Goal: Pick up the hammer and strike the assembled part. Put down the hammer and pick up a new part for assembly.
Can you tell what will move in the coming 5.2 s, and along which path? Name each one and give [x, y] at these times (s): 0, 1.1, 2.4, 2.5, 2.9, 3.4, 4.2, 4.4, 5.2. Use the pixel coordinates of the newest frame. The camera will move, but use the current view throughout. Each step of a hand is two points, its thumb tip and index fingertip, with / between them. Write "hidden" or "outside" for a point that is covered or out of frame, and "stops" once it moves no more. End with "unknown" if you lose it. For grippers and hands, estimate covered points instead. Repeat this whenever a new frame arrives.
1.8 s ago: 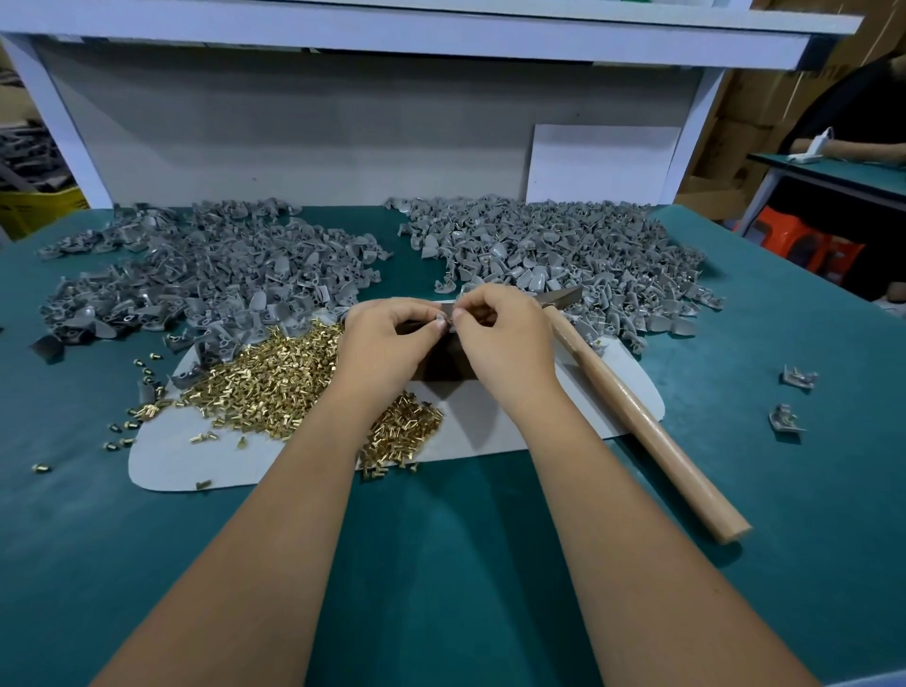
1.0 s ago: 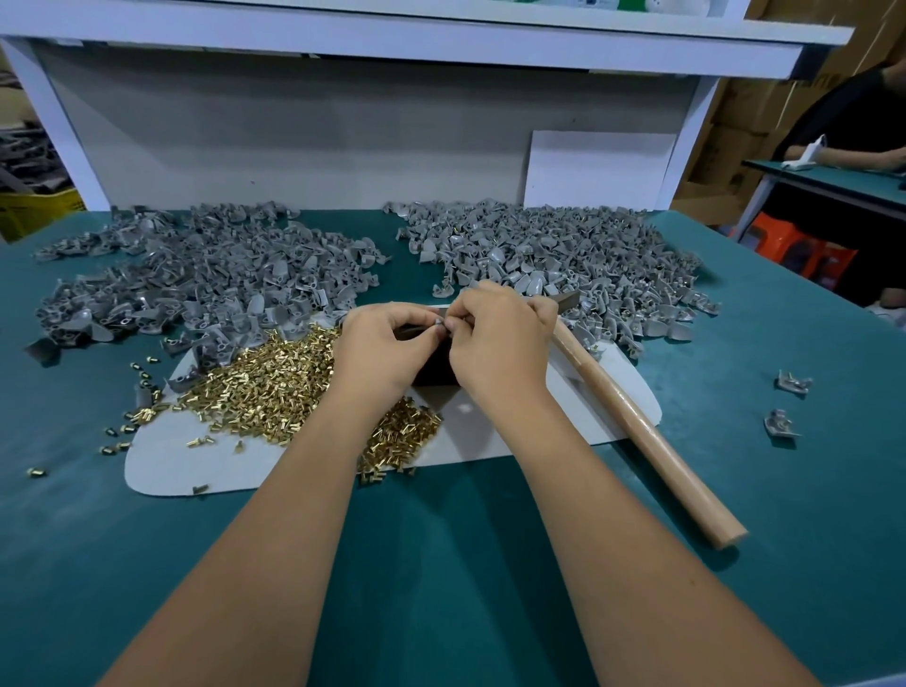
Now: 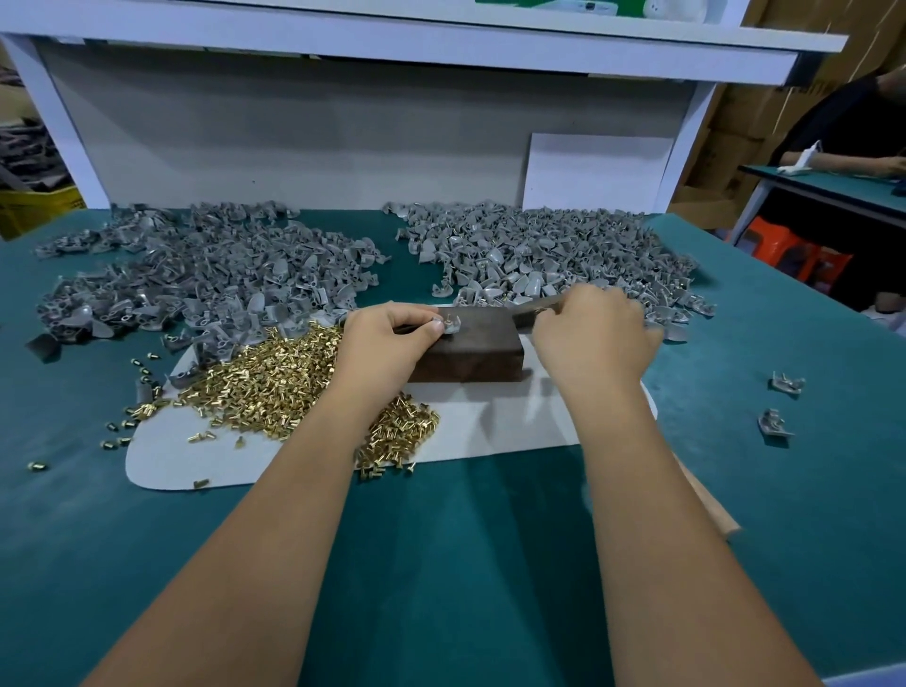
wooden-handled hammer: [620, 401] [627, 371] [611, 382] [604, 379] [608, 385] [614, 368] [618, 410] [615, 410] [610, 424]
right hand: [559, 309]/[563, 311] [546, 304]/[529, 235] [522, 329]/[477, 257] [523, 328]/[484, 246] [528, 331]/[484, 260] [526, 312]/[483, 232] [559, 345]/[558, 348] [551, 349]/[550, 349] [451, 296]/[467, 317]

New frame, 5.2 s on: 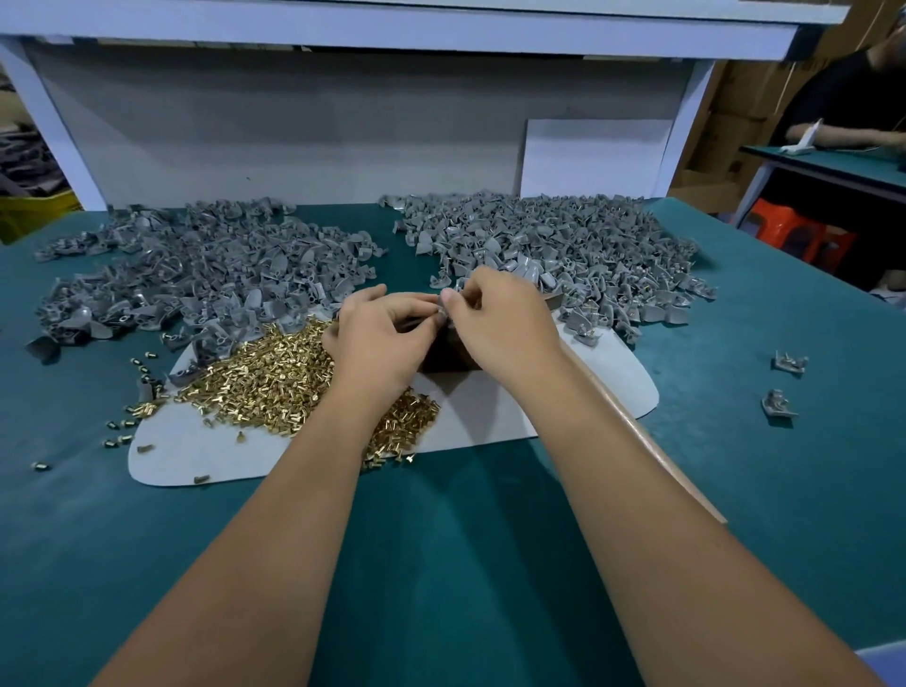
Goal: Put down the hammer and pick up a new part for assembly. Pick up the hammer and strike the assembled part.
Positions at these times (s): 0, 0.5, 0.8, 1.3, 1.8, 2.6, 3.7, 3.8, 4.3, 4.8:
wooden-handled hammer: [613, 402] [613, 402] [613, 402] [613, 402] [613, 402] [600, 382] [593, 311] [591, 326] [612, 339] [626, 325]
left hand: [440, 307]/[446, 302] [437, 306]/[447, 302] [436, 304]/[446, 301] [434, 303]/[445, 304] [444, 307]/[450, 308] [441, 305]/[440, 307] [460, 310]/[437, 315] [437, 301]/[430, 289] [437, 303]/[438, 291] [435, 300]/[439, 305]
right hand: [447, 286]/[465, 307] [457, 287]/[467, 306] [461, 300]/[468, 312] [485, 277]/[476, 319] [502, 290]/[505, 291] [569, 324]/[594, 315] [526, 269]/[533, 256] [534, 280]/[542, 270] [555, 289]/[556, 272] [549, 273]/[538, 223]

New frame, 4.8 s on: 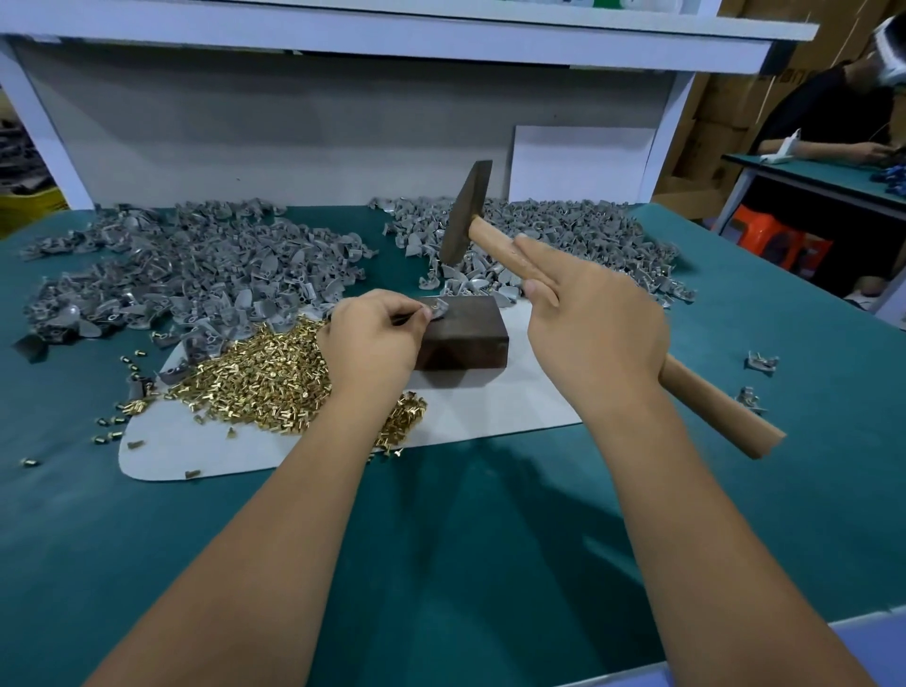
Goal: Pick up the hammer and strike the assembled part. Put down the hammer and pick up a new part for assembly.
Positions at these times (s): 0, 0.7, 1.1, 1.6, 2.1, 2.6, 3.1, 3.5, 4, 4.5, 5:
wooden-handled hammer: [602, 323] [601, 324] [593, 325] [592, 353] [605, 311] [614, 387] [609, 412] stops
right hand: [532, 274]/[522, 227] [535, 272]/[519, 220] [528, 295]/[503, 234] [512, 313]/[475, 254] [547, 253]/[529, 199] [572, 343]/[573, 348] [532, 299]/[539, 317] [438, 282]/[465, 311] [447, 280]/[460, 305] [460, 273]/[470, 330] [475, 277]/[464, 317]

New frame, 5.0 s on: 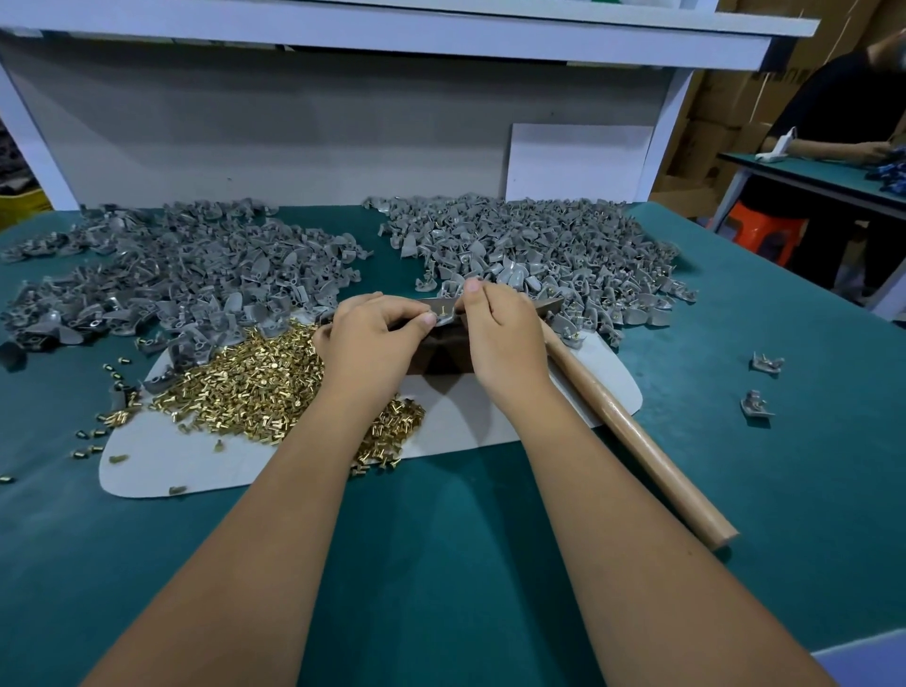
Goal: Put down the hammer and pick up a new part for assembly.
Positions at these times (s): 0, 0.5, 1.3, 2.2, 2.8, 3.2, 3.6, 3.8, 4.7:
small grey plastic part: [443, 317] [435, 314] hidden hidden [638, 368] stops
small grey plastic part: hidden hidden hidden hidden hidden hidden hidden [258, 305] [429, 308]
left hand: [427, 304]/[435, 305] [427, 309]/[435, 314] [434, 305]/[443, 314] [388, 300]/[417, 299] [335, 341]/[363, 332] [278, 305]/[292, 273] [228, 348]/[248, 323] [257, 318]/[267, 289] [423, 310]/[434, 301]
right hand: [473, 279]/[462, 320] [443, 284]/[455, 316] [456, 292]/[461, 304] [577, 270]/[593, 268] [441, 312]/[436, 301] [437, 307]/[428, 301] [306, 400]/[304, 378] [330, 390]/[317, 392] [473, 305]/[458, 288]

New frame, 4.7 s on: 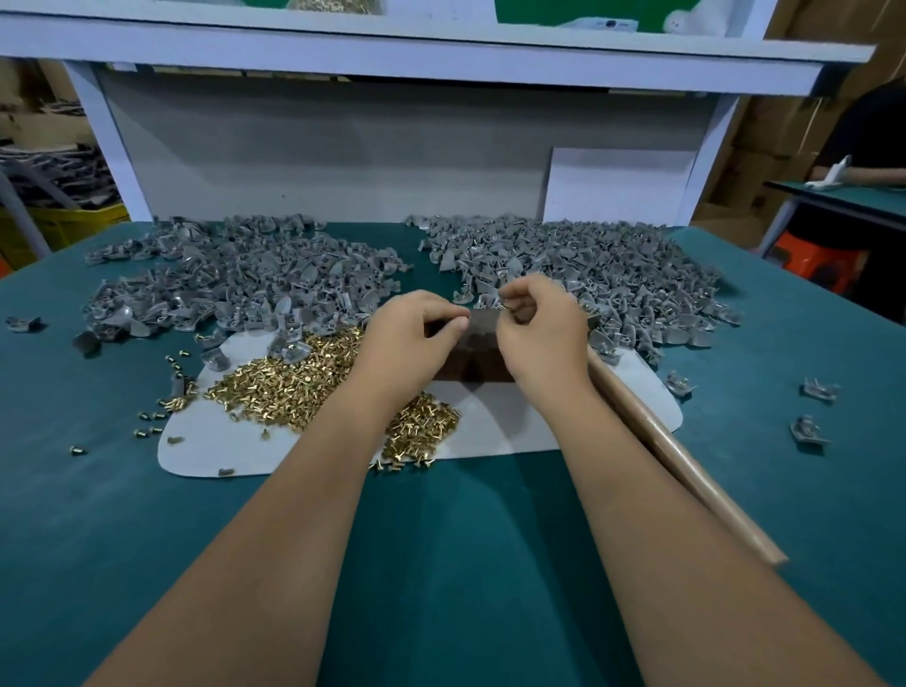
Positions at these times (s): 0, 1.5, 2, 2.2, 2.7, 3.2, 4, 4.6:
small brass rivet: [503, 307] [470, 322] [470, 320] [470, 320] [473, 316] [474, 317] [469, 319] hidden
right hand: [509, 315]/[495, 298] [470, 315]/[465, 317] [471, 318]/[471, 322] [472, 315]/[467, 323] [477, 306]/[466, 312] [478, 314]/[471, 314] [474, 310]/[472, 321] [493, 310]/[479, 321]

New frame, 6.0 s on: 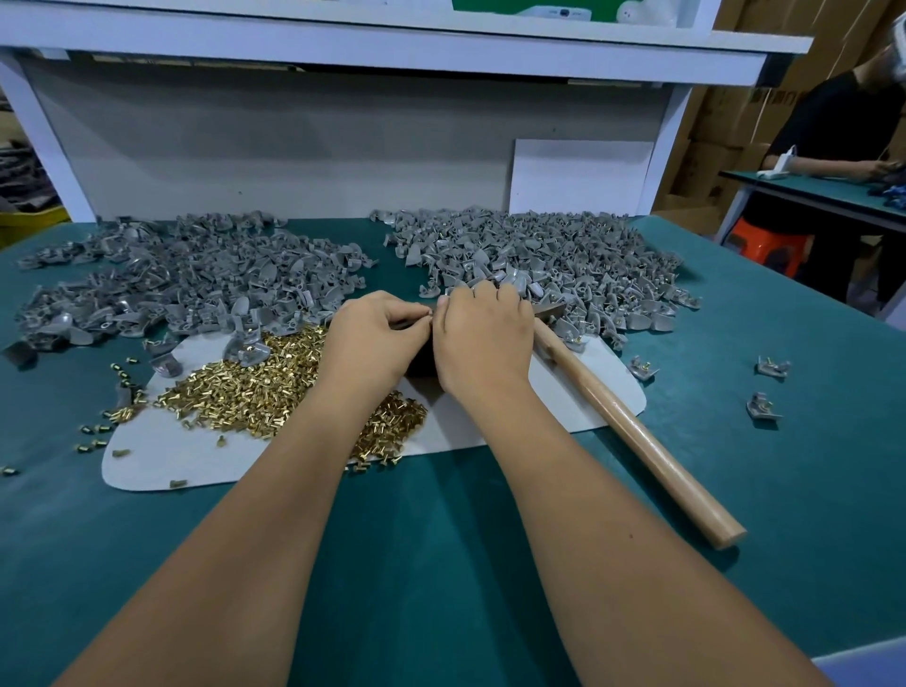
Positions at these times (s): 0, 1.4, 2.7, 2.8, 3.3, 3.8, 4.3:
right hand: [449, 291]/[459, 304] [445, 296]/[432, 287] [446, 301]/[440, 307] [443, 305]/[437, 308] [443, 310]/[435, 317] [449, 312]/[428, 319] [439, 312]/[436, 319]

